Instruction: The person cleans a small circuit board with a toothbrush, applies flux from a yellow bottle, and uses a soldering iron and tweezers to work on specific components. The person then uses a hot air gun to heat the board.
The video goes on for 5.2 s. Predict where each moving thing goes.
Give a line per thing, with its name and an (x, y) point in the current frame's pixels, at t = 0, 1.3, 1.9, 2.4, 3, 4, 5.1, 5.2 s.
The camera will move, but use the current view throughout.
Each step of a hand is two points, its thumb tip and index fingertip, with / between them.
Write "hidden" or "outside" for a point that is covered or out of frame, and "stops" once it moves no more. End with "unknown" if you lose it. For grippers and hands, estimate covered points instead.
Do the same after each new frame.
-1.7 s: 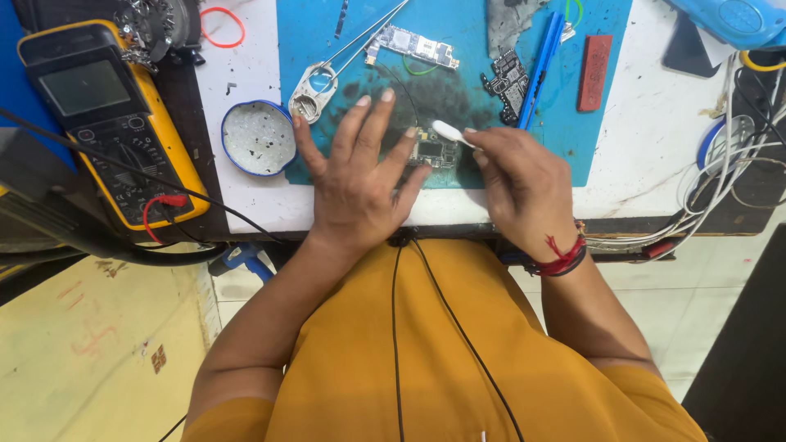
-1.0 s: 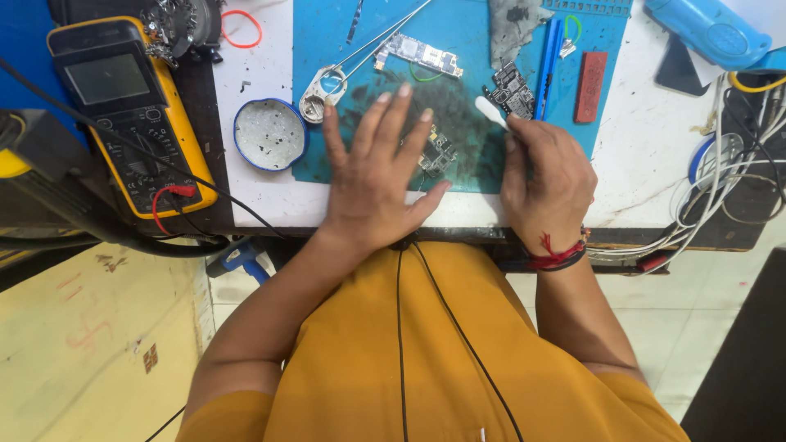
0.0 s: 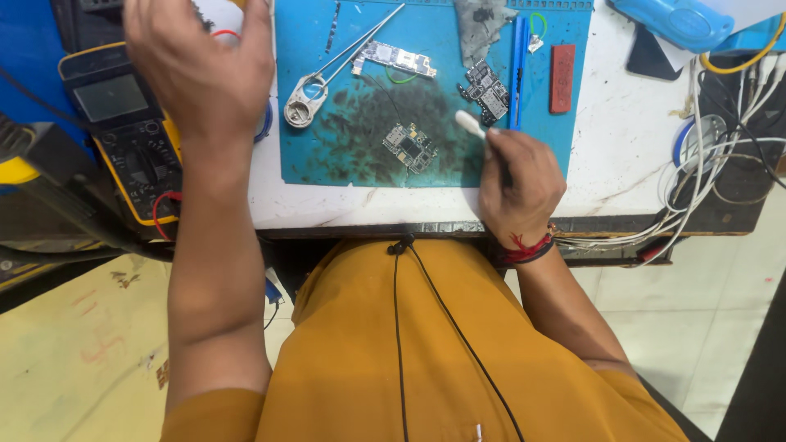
white and red toothbrush: (506, 152) (507, 122) (507, 122) (507, 122) (507, 122) (507, 122) (467, 184) (459, 181)
yellow flux bottle: hidden (488, 173) (485, 183) (478, 180) (473, 173) (689, 90) (650, 100) (650, 100)
left hand: (264, 13)/(221, 8) (414, 179)/(396, 143) (415, 178)/(397, 143) (415, 178)/(396, 143) (415, 179)/(397, 143) (414, 177)/(392, 140) (417, 178)/(389, 128) (416, 177)/(388, 128)
right hand: (492, 142)/(492, 126) (490, 187)/(494, 157) (486, 196)/(491, 168) (478, 194)/(482, 165) (474, 188)/(479, 159) (650, 96)/(715, 68) (462, 195)/(442, 168) (458, 194)/(433, 161)

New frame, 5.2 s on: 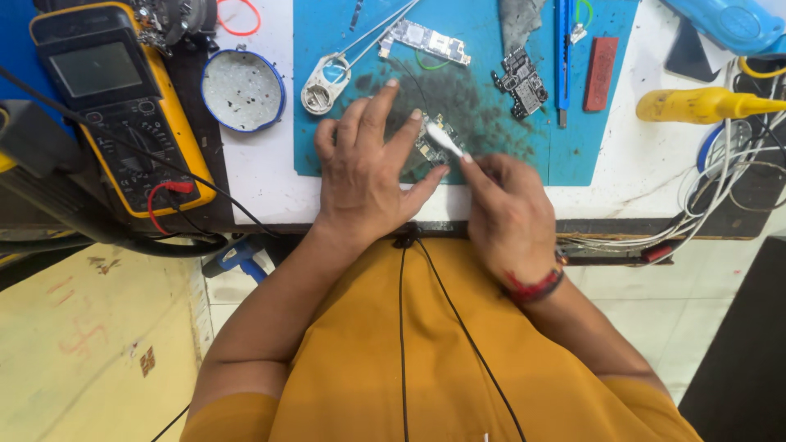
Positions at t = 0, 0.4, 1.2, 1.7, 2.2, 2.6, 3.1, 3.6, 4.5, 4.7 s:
white and red toothbrush: (489, 178) (481, 172) (534, 192) (533, 122) (525, 112) (505, 134) (518, 142) (521, 142) (516, 118) (505, 125)
right hand: (486, 192)/(464, 156) (482, 195)/(460, 155) (519, 197)/(506, 179) (497, 147)/(469, 141) (489, 139)/(456, 136) (494, 161)/(462, 153) (503, 163)/(467, 156) (490, 164)/(456, 156) (483, 152)/(460, 142) (479, 151)/(454, 138)

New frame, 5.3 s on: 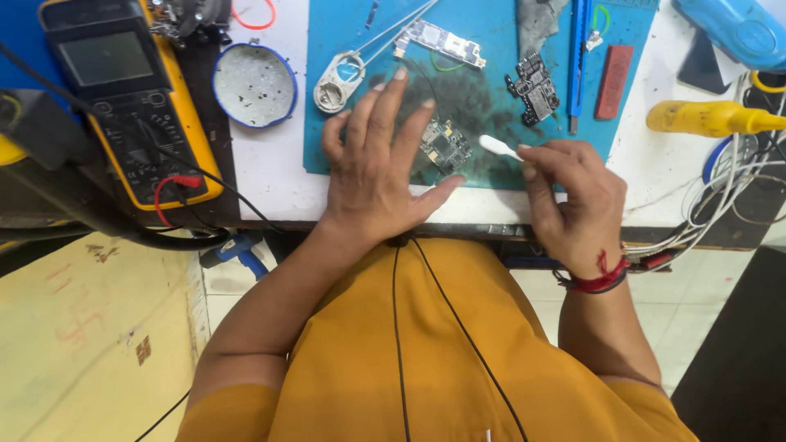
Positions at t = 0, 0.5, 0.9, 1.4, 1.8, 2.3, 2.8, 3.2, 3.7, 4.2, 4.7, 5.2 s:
white and red toothbrush: (553, 169) (515, 195) (511, 178) (535, 180) (540, 177) (506, 176) (523, 182) (523, 165) (525, 167) (528, 175) (526, 152) (530, 149)
left hand: (451, 177)/(428, 113) (443, 173)/(438, 122) (442, 170)/(436, 114) (442, 175)/(445, 131) (448, 176)/(446, 140) (448, 178)/(444, 137) (448, 176)/(435, 140) stops
right hand: (533, 168)/(524, 153) (488, 195)/(466, 167) (494, 179)/(482, 163) (519, 189)/(499, 171) (498, 184)/(475, 166) (480, 185)/(470, 163) (484, 192)/(469, 170) (487, 173)/(468, 151) (484, 177)/(455, 156) (498, 180)/(470, 165) (507, 160)/(471, 145) (490, 158)/(460, 148)

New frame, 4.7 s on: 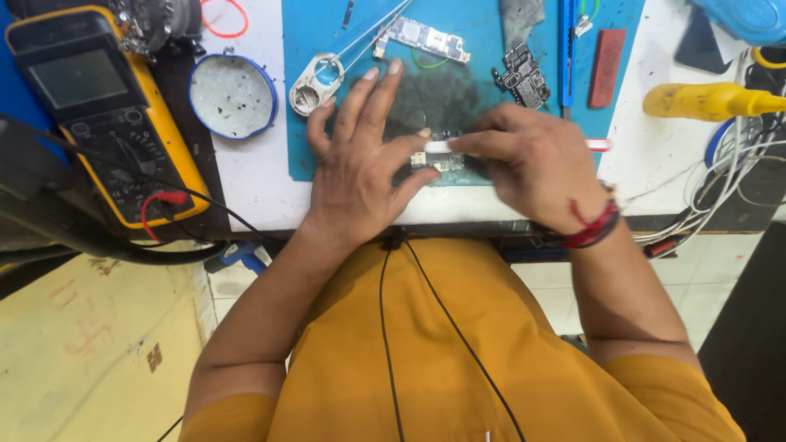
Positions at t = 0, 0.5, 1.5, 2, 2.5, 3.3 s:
white and red toothbrush: (517, 146) (521, 143) (558, 150) (492, 181) (524, 166) (518, 150)
left hand: (437, 177)/(423, 141) (434, 178)/(422, 141) (432, 179)/(420, 114) (433, 173)/(414, 119) (425, 176)/(432, 102) (423, 173)/(432, 109)
right hand: (498, 154)/(459, 141) (480, 154)/(448, 145) (535, 141)/(537, 131) (474, 171)/(460, 148) (489, 161)/(485, 147) (464, 155)/(454, 148)

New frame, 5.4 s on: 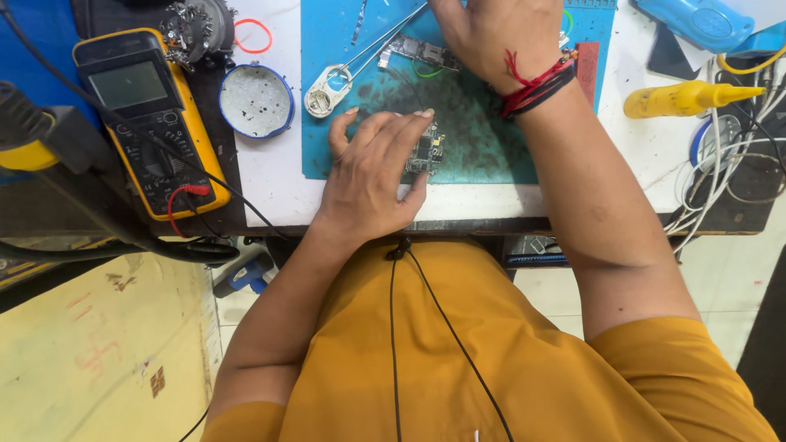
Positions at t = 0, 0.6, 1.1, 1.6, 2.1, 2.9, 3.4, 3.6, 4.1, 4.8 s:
green soldering iron: hidden hidden hidden hidden hidden (703, 216) (569, 204) (564, 201) (579, 198) (517, 180)

